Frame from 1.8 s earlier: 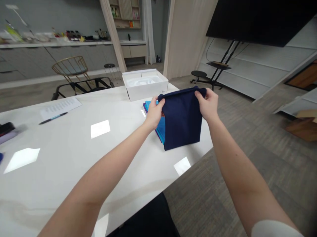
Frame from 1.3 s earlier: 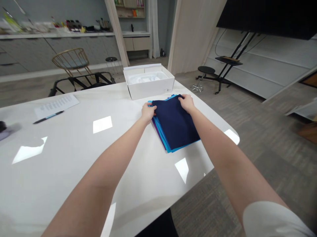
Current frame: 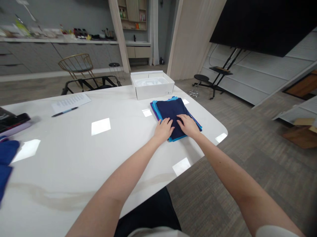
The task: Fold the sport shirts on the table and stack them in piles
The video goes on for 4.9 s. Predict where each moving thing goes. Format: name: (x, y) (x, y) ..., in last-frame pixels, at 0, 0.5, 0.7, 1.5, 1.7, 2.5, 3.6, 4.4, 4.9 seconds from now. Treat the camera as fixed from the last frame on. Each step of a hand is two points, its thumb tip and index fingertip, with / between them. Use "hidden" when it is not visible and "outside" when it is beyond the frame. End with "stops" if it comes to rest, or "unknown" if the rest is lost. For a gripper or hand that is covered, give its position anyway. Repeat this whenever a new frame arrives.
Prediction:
royal blue polo shirt with striped trim: (5, 165) (5, 165) (5, 165) outside outside outside (42, 177) (105, 152) (82, 155)
left hand: (173, 127)/(173, 120) (120, 139)/(121, 139) (80, 150)/(85, 149) outside outside (40, 164)/(49, 153) (37, 156)/(25, 158) (121, 124)/(119, 122) (78, 138)/(79, 145)
right hand: (178, 120)/(176, 116) (126, 135)/(126, 135) (88, 146)/(89, 147) outside outside (63, 200)/(70, 200) (78, 162)/(78, 154) (122, 157)/(120, 154) (74, 197)/(69, 198)

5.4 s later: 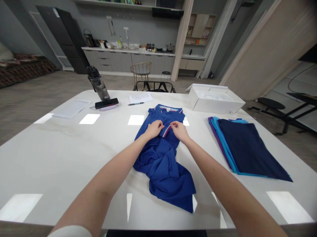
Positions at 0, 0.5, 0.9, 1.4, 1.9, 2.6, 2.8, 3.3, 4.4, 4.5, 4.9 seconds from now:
royal blue polo shirt with striped trim: (162, 153) (155, 148) (156, 148) (159, 145) (157, 145) (157, 146) (157, 144) (158, 138) (157, 136) (157, 138) (155, 147)
left hand: (163, 126)/(162, 127) (115, 122)/(114, 119) (143, 122)/(141, 117) (138, 123)/(133, 119) (130, 125)/(125, 120) (143, 119)/(143, 116) (144, 116)/(143, 114) (145, 110)/(144, 108) (164, 156)/(166, 150) (165, 163)/(167, 153) (149, 172)/(154, 172)
right hand: (171, 125)/(169, 125) (150, 121)/(155, 119) (172, 117)/(172, 118) (201, 128)/(202, 123) (201, 140)/(201, 140) (170, 121)/(173, 117) (170, 117)/(172, 113) (168, 110)/(171, 106) (166, 151)/(165, 147) (168, 158)/(168, 150) (166, 186)/(166, 177)

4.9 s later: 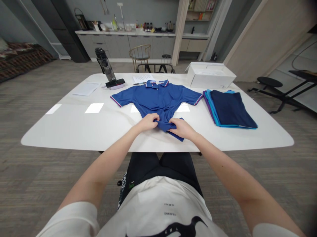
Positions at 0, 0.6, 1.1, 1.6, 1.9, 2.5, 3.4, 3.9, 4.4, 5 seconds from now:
royal blue polo shirt with striped trim: (159, 105) (157, 115) (158, 118) (159, 118) (160, 118) (159, 118) (159, 124) (161, 121) (161, 120) (162, 122)
left hand: (156, 123)/(159, 123) (150, 135)/(143, 136) (151, 139)/(148, 134) (147, 134)/(145, 129) (142, 133)/(137, 124) (148, 122)/(146, 114) (133, 95)/(127, 94) (150, 90)/(148, 88) (150, 88)/(148, 86) (157, 103)/(154, 98)
right hand: (167, 129)/(167, 125) (175, 131)/(179, 129) (176, 136)/(177, 131) (182, 133)/(179, 129) (182, 132)/(184, 123) (169, 126)/(171, 117) (182, 94)/(187, 93) (167, 89)/(171, 87) (167, 87)/(170, 84) (168, 101)/(170, 97)

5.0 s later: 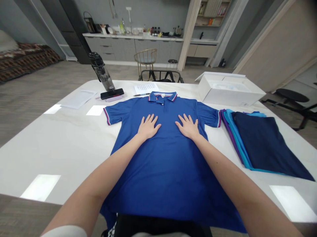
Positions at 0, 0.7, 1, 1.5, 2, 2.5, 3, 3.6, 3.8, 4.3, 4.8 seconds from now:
royal blue polo shirt with striped trim: (166, 150) (164, 149) (164, 151) (163, 149) (164, 147) (165, 146) (165, 149) (166, 148) (166, 149) (167, 145) (169, 144)
left hand: (161, 124)/(158, 117) (165, 171)/(165, 153) (163, 189)/(165, 168) unknown
right hand: (175, 122)/(178, 116) (171, 167)/(171, 151) (176, 190)/(174, 169) (187, 200)/(190, 176) (178, 186)/(175, 167) (191, 210)/(196, 181) (183, 183)/(182, 164) unknown

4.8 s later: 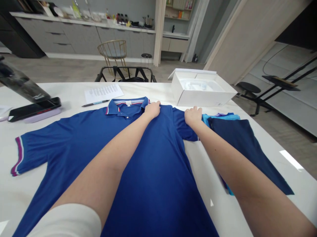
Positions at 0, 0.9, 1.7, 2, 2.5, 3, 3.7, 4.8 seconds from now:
royal blue polo shirt with striped trim: (141, 168) (123, 180) (128, 178) (123, 176) (122, 174) (123, 174) (125, 185) (117, 194)
right hand: (184, 112)/(185, 112) (139, 94)/(139, 97) (159, 101)/(158, 99) (149, 107)/(149, 105) (146, 105)/(148, 104) (139, 112)/(144, 104) (139, 145)/(141, 134) (145, 172)/(146, 158)

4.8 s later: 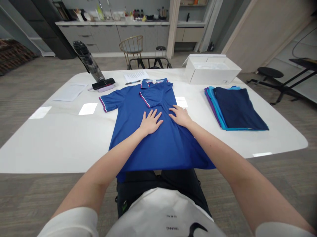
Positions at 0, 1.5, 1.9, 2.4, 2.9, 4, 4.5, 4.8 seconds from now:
royal blue polo shirt with striped trim: (154, 126) (151, 132) (147, 133) (146, 131) (145, 132) (150, 131) (149, 128) (150, 126)
left hand: (162, 121)/(161, 113) (177, 132)/(181, 131) (169, 143)/(176, 141) (163, 143)/(166, 141) (164, 155)/(167, 154) (154, 111)/(154, 110) (146, 91)/(144, 90) (145, 93)/(144, 93)
right hand: (169, 114)/(169, 110) (200, 163)/(197, 159) (178, 172)/(173, 165) (176, 175)/(174, 172) (168, 184)/(163, 179) (171, 107)/(169, 108) (169, 87)/(170, 83) (169, 87)/(170, 86)

